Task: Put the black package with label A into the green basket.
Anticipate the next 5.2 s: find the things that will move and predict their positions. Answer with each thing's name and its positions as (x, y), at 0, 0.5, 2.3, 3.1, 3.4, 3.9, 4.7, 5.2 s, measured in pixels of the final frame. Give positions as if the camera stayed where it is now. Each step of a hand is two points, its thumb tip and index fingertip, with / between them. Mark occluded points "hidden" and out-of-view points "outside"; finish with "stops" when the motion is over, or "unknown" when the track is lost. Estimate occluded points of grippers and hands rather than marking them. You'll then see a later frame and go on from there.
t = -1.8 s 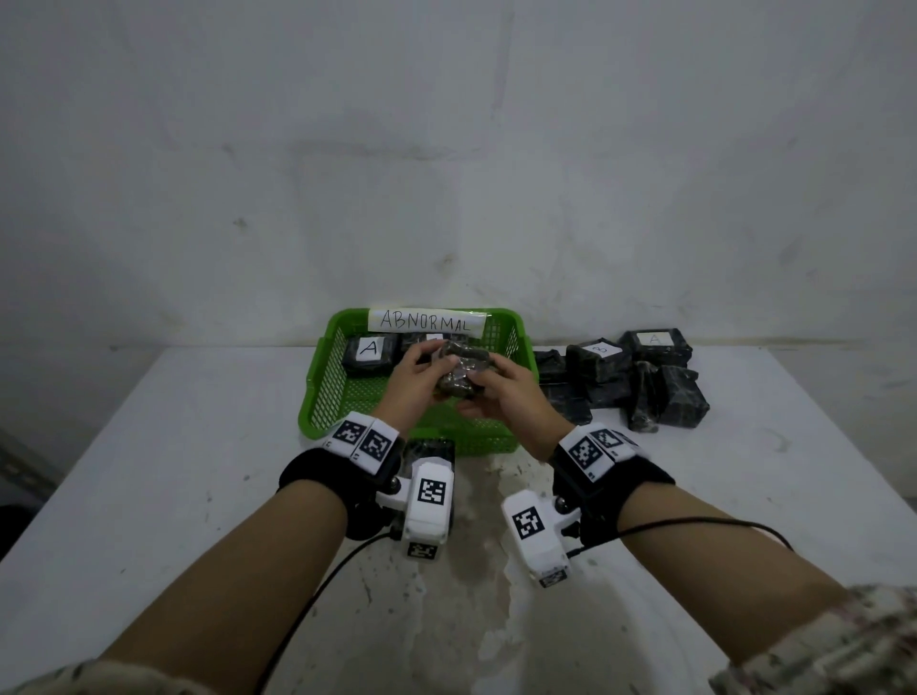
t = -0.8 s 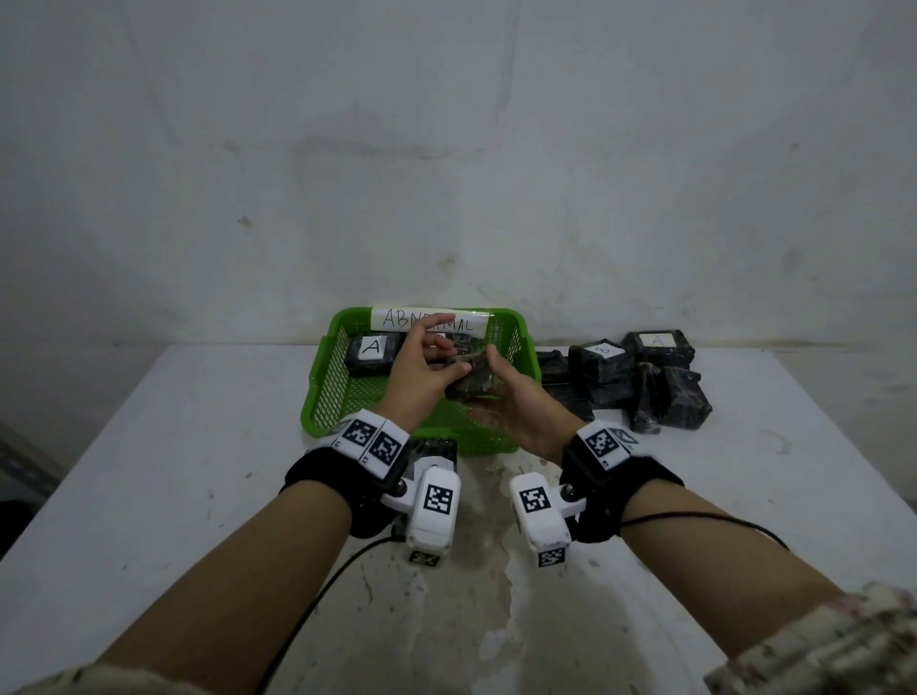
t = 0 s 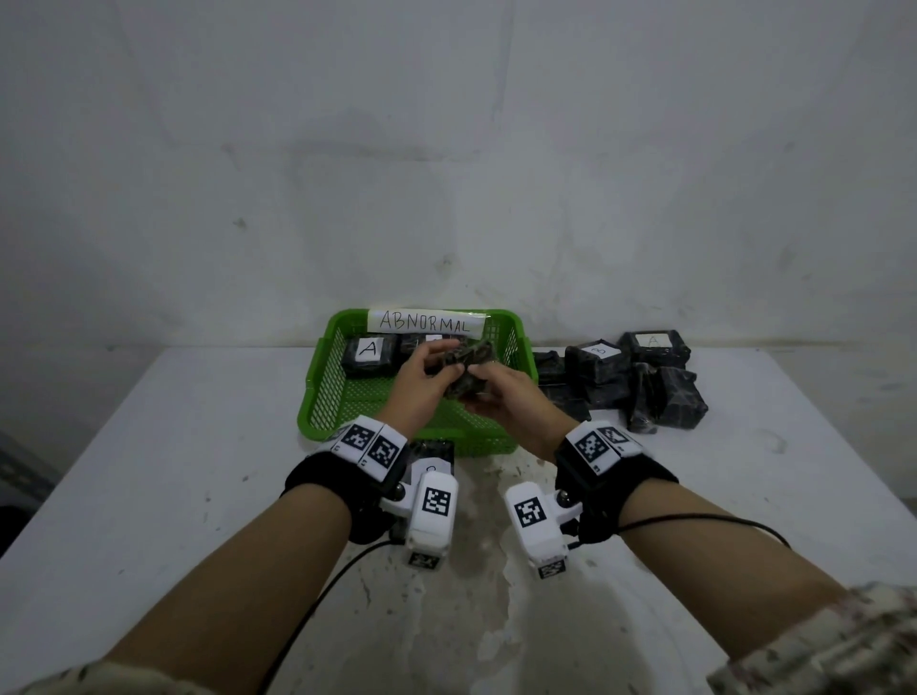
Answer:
small black package with label A: (464, 368) (478, 366) (488, 346) stops
black package with red letter A label: (549, 365) (549, 365) (549, 365) (549, 365) (549, 365) (552, 359) (565, 312) (512, 337)
left hand: (459, 363)/(460, 345) (437, 357)/(450, 361) (362, 355)/(302, 354) (448, 357)/(400, 339) (528, 367)/(503, 361) (531, 369)/(522, 361) (530, 360)/(519, 372) (494, 316)/(492, 316)
right hand: (468, 366)/(456, 368) (443, 393)/(499, 339) (491, 352)/(480, 355) (530, 324)/(528, 319) (615, 340)/(634, 344) (553, 356)/(552, 336) (574, 312)/(579, 310) (539, 329)/(526, 338)

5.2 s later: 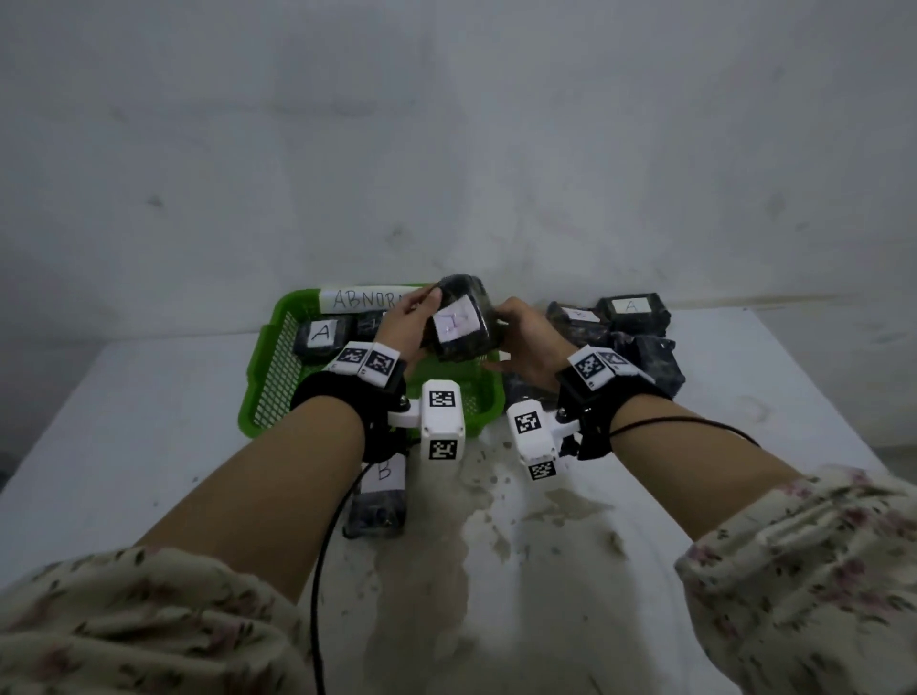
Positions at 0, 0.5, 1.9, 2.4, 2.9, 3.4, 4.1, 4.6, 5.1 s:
black package with red letter A label: (461, 318) (417, 360) (412, 371) (395, 349) (385, 354) (398, 362) (390, 338) (399, 344) (395, 345)
left hand: (441, 296)/(442, 294) (409, 343)/(405, 314) (396, 340)/(383, 328) (386, 345)/(372, 316) (361, 302)/(391, 320) (386, 321)/(408, 324) (382, 339)/(385, 317) (389, 332)/(381, 316) (382, 332)/(372, 308)
right hand: (492, 307)/(477, 318) (422, 330)/(414, 328) (411, 340)/(407, 339) (397, 363)/(396, 329) (403, 341)/(388, 321) (409, 324)/(413, 321) (398, 342)/(403, 309) (397, 367)/(418, 309) (409, 317)/(406, 319)

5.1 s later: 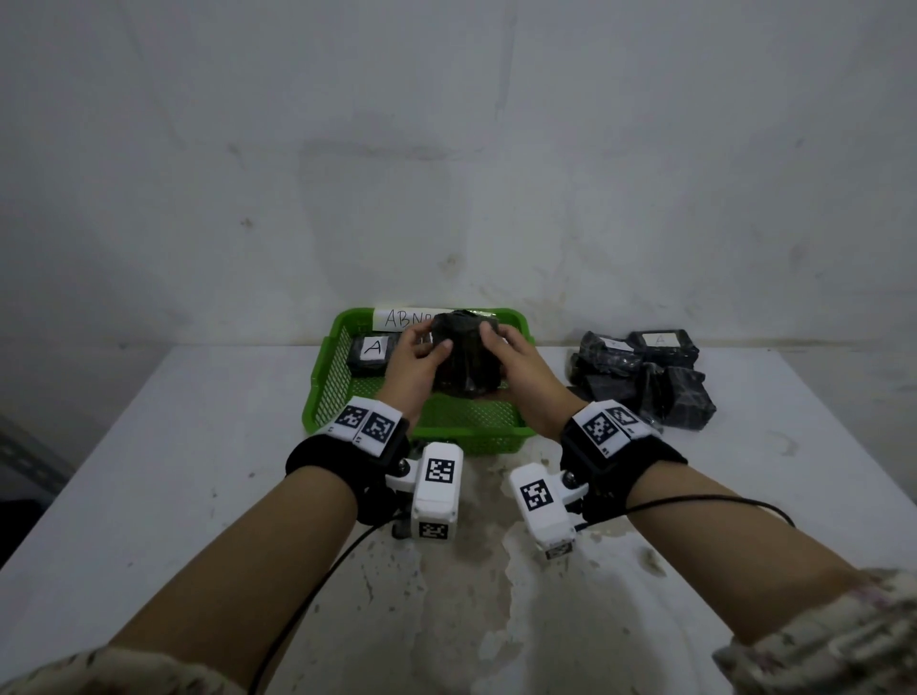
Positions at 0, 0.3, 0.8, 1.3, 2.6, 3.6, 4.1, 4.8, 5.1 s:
left hand: (449, 342)/(439, 321) (439, 329)/(455, 324) (455, 327)/(458, 326) (463, 338)/(467, 323) (458, 327)/(450, 332) (455, 344)/(469, 350) (463, 340)/(476, 344) (446, 327)/(457, 332) (459, 346)/(451, 337)
right hand: (478, 329)/(472, 332) (473, 323)/(472, 318) (470, 346)/(468, 321) (470, 356)/(467, 325) (497, 333)/(495, 310) (469, 349)/(462, 326) (457, 365)/(458, 334) (474, 336)/(465, 328) (470, 345)/(456, 356)

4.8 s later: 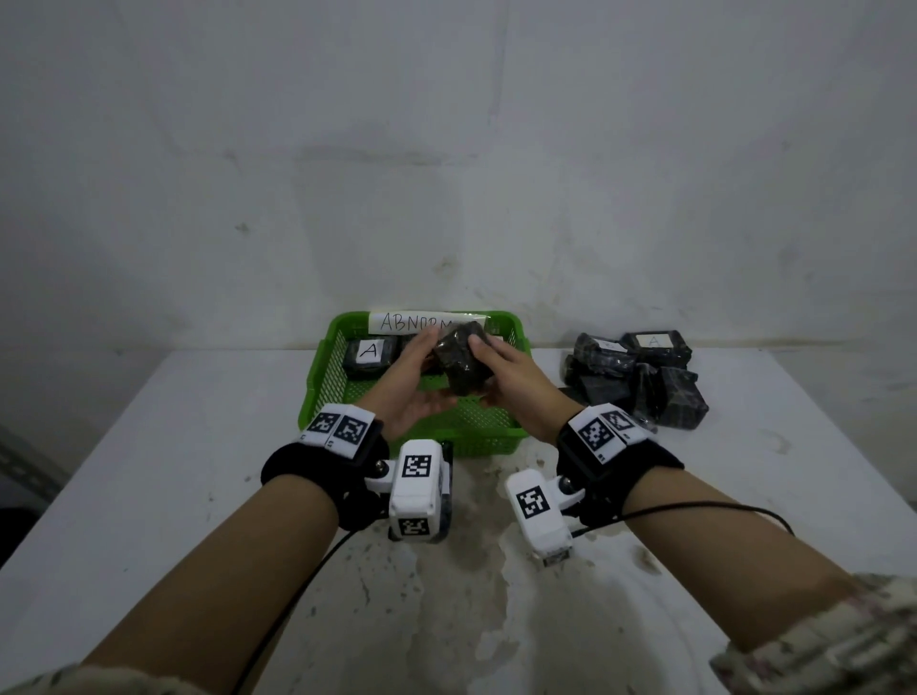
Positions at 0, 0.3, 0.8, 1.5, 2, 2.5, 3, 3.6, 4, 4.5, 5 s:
black package with red letter A label: (464, 358) (459, 362) (464, 356) (458, 363) (473, 364) (460, 362) (452, 369) (462, 355) (434, 366) (404, 372) (361, 385)
left hand: (440, 329)/(451, 334) (453, 348)/(446, 339) (446, 346)/(440, 341) (455, 358)/(436, 323) (458, 336)/(469, 335) (453, 347)/(453, 342) (462, 343)/(440, 348) (441, 346)/(426, 345) (401, 347)/(403, 348) (322, 398)/(313, 405) (325, 409)/(325, 416)
right hand: (468, 337)/(459, 330) (464, 346)/(450, 358) (459, 361)/(454, 354) (490, 335)/(465, 348) (483, 331)/(454, 350) (469, 351)/(452, 354) (451, 371)/(442, 361) (424, 368)/(479, 315) (446, 363)/(443, 361) (408, 366)/(406, 376) (373, 386)/(375, 389)

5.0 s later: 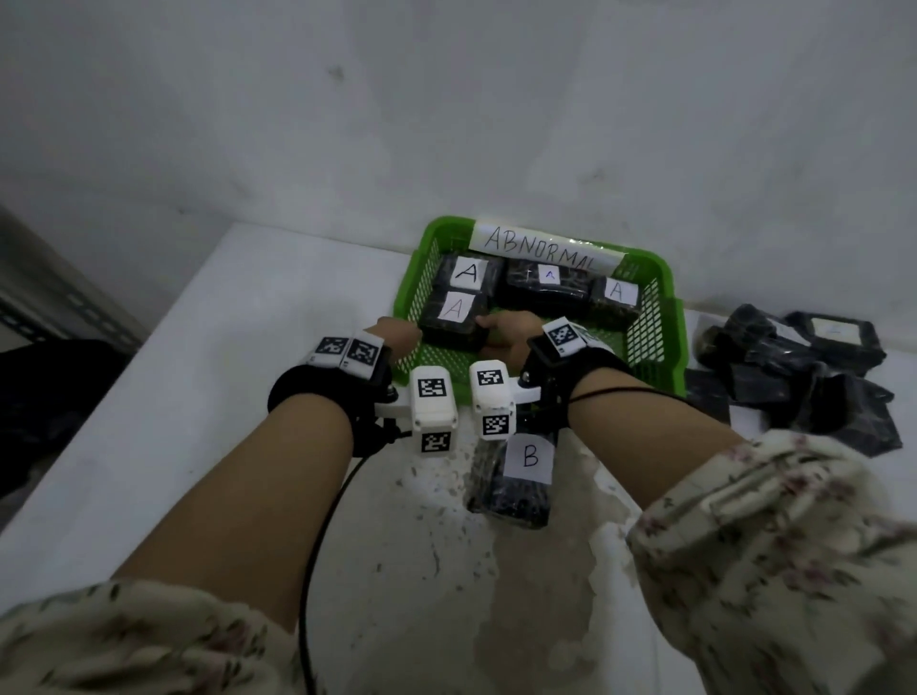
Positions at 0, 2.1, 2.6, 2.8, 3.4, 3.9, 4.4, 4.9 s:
larger black package with label A: (835, 340) hidden (793, 326) (800, 314) (704, 321) (618, 369) (609, 363) (624, 362)
left hand: (410, 339)/(407, 343) (710, 349)/(637, 345) (693, 361)/(644, 349) (683, 356)/(637, 343) (709, 303)/(686, 294) (636, 350)/(621, 307) (621, 359)/(602, 323) (619, 380)/(601, 325)

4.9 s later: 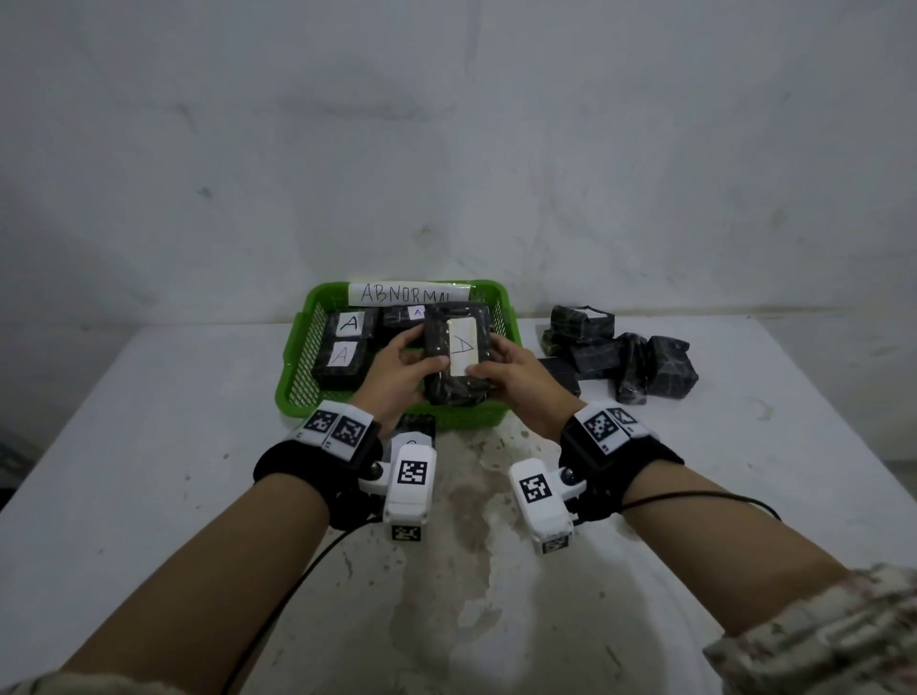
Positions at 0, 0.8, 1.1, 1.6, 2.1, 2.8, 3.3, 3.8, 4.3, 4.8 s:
larger black package with label A: (458, 353) (456, 360) (463, 362) (458, 351) (463, 339) (460, 353) (459, 339) (460, 330) (457, 331) (437, 356)
left hand: (445, 361)/(431, 327) (448, 325)/(467, 336) (449, 330)/(450, 324) (446, 336)/(443, 317) (447, 340)/(438, 311) (447, 317)/(454, 318) (449, 318)/(453, 308) (450, 336)/(444, 303) (444, 329)/(431, 299) (431, 318)/(424, 319)
right hand: (465, 372)/(465, 336) (477, 320)/(466, 331) (469, 328)/(455, 333) (456, 350)/(454, 327) (463, 353)/(463, 319) (473, 319)/(475, 320) (460, 331)/(468, 311) (463, 341)/(457, 313) (443, 363)/(454, 311) (469, 335)/(472, 312)

